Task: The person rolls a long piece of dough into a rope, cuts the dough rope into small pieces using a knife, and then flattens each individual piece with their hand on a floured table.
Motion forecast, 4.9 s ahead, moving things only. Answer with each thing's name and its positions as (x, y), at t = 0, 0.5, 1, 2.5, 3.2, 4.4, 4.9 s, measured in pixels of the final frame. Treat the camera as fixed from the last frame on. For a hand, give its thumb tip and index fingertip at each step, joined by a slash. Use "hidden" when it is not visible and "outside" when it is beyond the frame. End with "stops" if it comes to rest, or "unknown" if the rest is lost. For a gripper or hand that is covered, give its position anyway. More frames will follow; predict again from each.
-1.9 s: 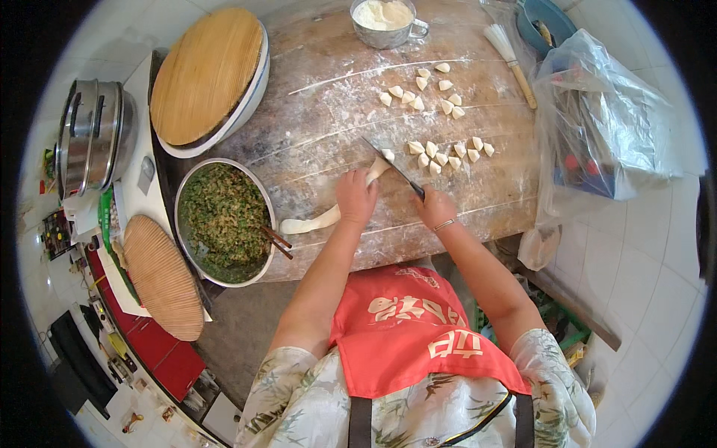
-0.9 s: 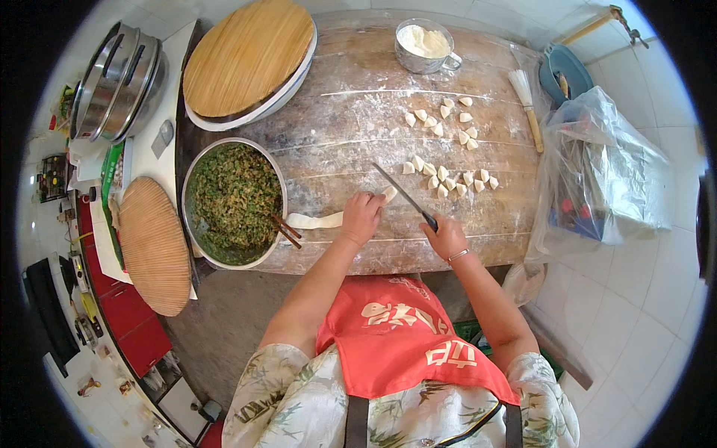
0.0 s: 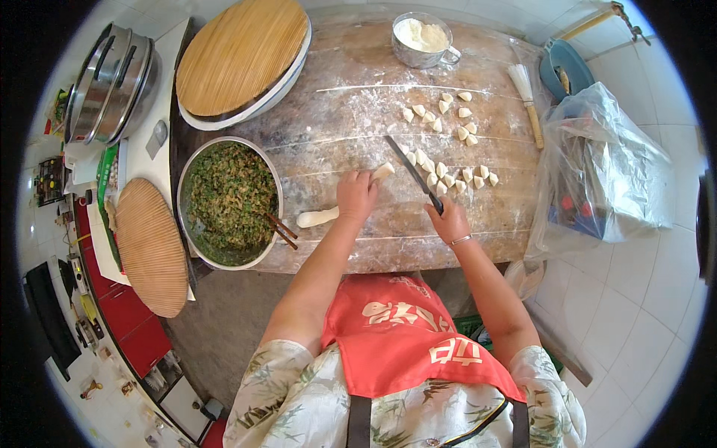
black-handled kitchen knife: (417, 177) (390, 177) (394, 198) (411, 200) (396, 198) (397, 180) (377, 181)
dough rope: (347, 204) (346, 207) (344, 212) (361, 210) (346, 206) (356, 192) (356, 201)
left hand: (375, 183)/(371, 176) (374, 198)/(371, 185) (376, 208)/(377, 194) (383, 210)/(389, 197) (366, 198)/(359, 186) (367, 195)/(359, 185) (362, 202)/(355, 191)
right hand: (425, 205)/(438, 209) (406, 204)/(418, 206) (412, 221)/(425, 223) (428, 226)/(440, 226) (413, 223)/(426, 224) (411, 207)/(422, 210) (397, 205)/(409, 206)

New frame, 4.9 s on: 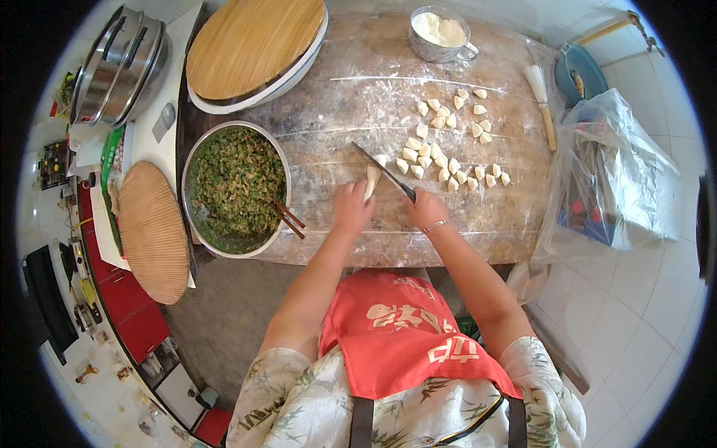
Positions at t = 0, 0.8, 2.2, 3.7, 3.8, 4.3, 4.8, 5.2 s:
black-handled kitchen knife: (388, 174) (391, 179) (394, 196) (397, 191) (393, 196) (402, 177) (435, 182) (434, 184)
left hand: (372, 194)/(365, 182) (360, 199)/(355, 182) (364, 196)/(359, 187) (360, 195)/(351, 186) (360, 196)/(352, 187) (365, 207)/(359, 202) (371, 206)/(367, 191) (375, 217)/(364, 194)
right hand: (407, 199)/(419, 200) (409, 205)/(420, 205) (413, 221)/(426, 222) (416, 218)/(428, 218) (414, 221)/(426, 221) (415, 207)/(427, 209) (436, 216)/(443, 222) (436, 219)/(443, 222)

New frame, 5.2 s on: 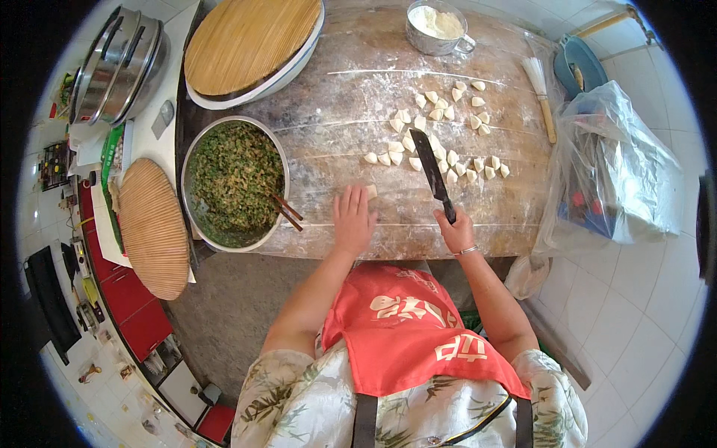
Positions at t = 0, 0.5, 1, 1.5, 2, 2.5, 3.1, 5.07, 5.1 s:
black-handled kitchen knife: (434, 177) (436, 176) (436, 180) (446, 182) (426, 207) (415, 198) (416, 210) (390, 190) (394, 186)
dough rope: (362, 194) (355, 174) (360, 199) (397, 190) (393, 195) (382, 194) (384, 201) (371, 190) (369, 188)
left hand: (375, 210)/(363, 187) (370, 163)/(347, 139) (374, 213)/(361, 190) (399, 201)/(394, 188) (396, 203)/(390, 195) (382, 202)/(377, 194) (387, 209)/(384, 200) (369, 202)/(362, 191) (368, 201)/(361, 190)
right hand: (436, 212)/(443, 215) (440, 212)/(448, 217) (440, 215)/(450, 220) (447, 218)/(454, 222) (437, 236)/(449, 240) (433, 223)/(442, 226) (431, 239)/(443, 242) (406, 218)/(417, 220) (410, 217)/(421, 218)

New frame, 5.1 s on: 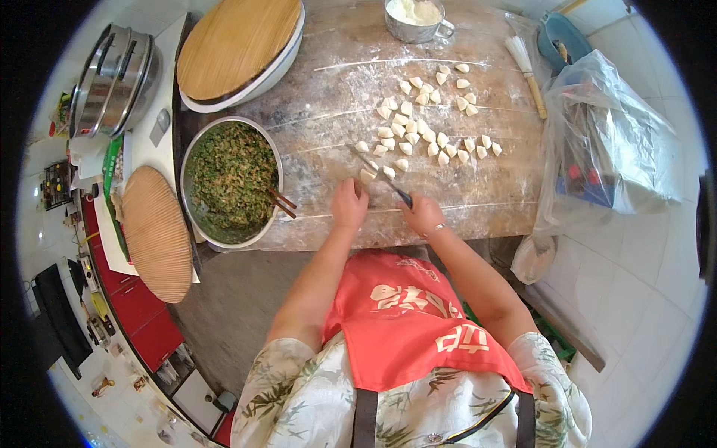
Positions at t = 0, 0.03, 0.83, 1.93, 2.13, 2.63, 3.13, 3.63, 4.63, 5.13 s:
black-handled kitchen knife: (383, 177) (386, 172) (423, 194) (404, 195) (469, 185) (518, 143) (518, 136) (519, 138) stops
left hand: (363, 191)/(355, 181) (362, 190)/(354, 180) (368, 185)/(359, 172) (358, 180)/(351, 170) (359, 175)/(351, 161) (355, 182)/(344, 162) (361, 181)/(354, 164) (357, 109)/(352, 103) (438, 45)/(435, 42) (403, 106)/(405, 97)
right hand: (401, 204)/(412, 205) (404, 202)/(416, 203) (440, 219)/(451, 221) (423, 218)/(435, 219) (468, 204)/(477, 207) (513, 175)/(522, 173) (506, 145)/(508, 144) (489, 84)/(484, 88) (506, 132)/(500, 133) (502, 144)/(495, 147)

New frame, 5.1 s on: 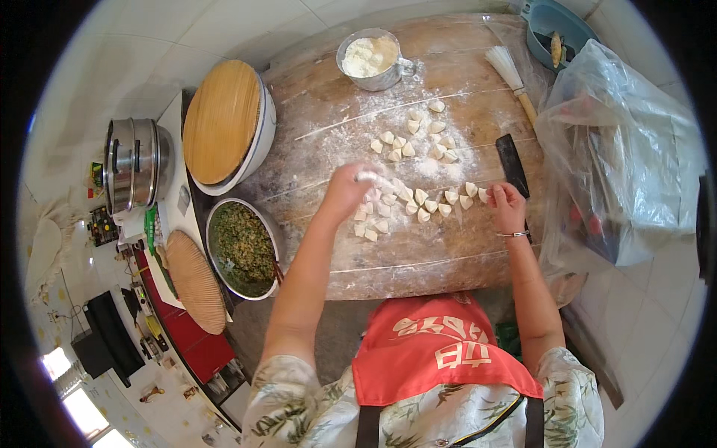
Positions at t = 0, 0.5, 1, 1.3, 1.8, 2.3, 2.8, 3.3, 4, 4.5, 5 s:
bunch of small dough pieces: (412, 177) (412, 177) (403, 167) (396, 162) (395, 164) (393, 178) (374, 154) (385, 152) (396, 161) (388, 164) (388, 164)
left hand: (366, 177)/(370, 165) (384, 187)/(391, 176) (388, 235)/(385, 211) (370, 173)/(370, 149) (413, 188)/(409, 157) (406, 236)/(405, 207) (373, 185)/(365, 161) (378, 157)/(366, 130) (375, 147)/(367, 131) (379, 73)/(382, 62) (341, 175)/(345, 167)
right hand: (496, 185)/(490, 187) (491, 193)/(490, 190) (428, 217)/(423, 193) (420, 157)/(424, 130) (440, 166)/(444, 134) (431, 235)/(420, 208) (396, 187)/(392, 154) (414, 132)/(419, 104) (433, 155)/(436, 138) (481, 172)/(482, 161) (465, 180)/(462, 173)

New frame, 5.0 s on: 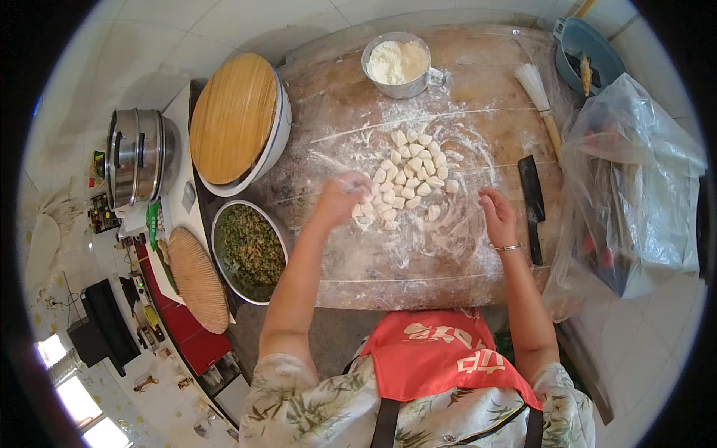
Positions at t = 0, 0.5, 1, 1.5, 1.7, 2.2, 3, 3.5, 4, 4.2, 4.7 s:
bunch of small dough pieces: (406, 177) (408, 171) (406, 187) (392, 191) (403, 188) (396, 202) (387, 196) (389, 176) (397, 170) (395, 172) (423, 205)
left hand: (360, 187)/(364, 178) (406, 188)/(394, 161) (422, 235)/(420, 205) (403, 232)/(389, 205) (431, 226)/(430, 192) (389, 232)/(377, 204) (396, 257)/(388, 228) (367, 234)/(342, 222) (352, 197)/(328, 188) (357, 163)/(341, 148) (422, 234)/(419, 199)
right hand: (483, 198)/(481, 190) (444, 180)/(444, 161) (450, 207)/(449, 180) (416, 224)/(407, 197) (453, 204)/(452, 176) (414, 235)/(404, 205) (420, 257)/(413, 229) (466, 190)/(474, 171) (477, 157)/(478, 144) (435, 152)/(439, 130) (464, 204)/(468, 174)

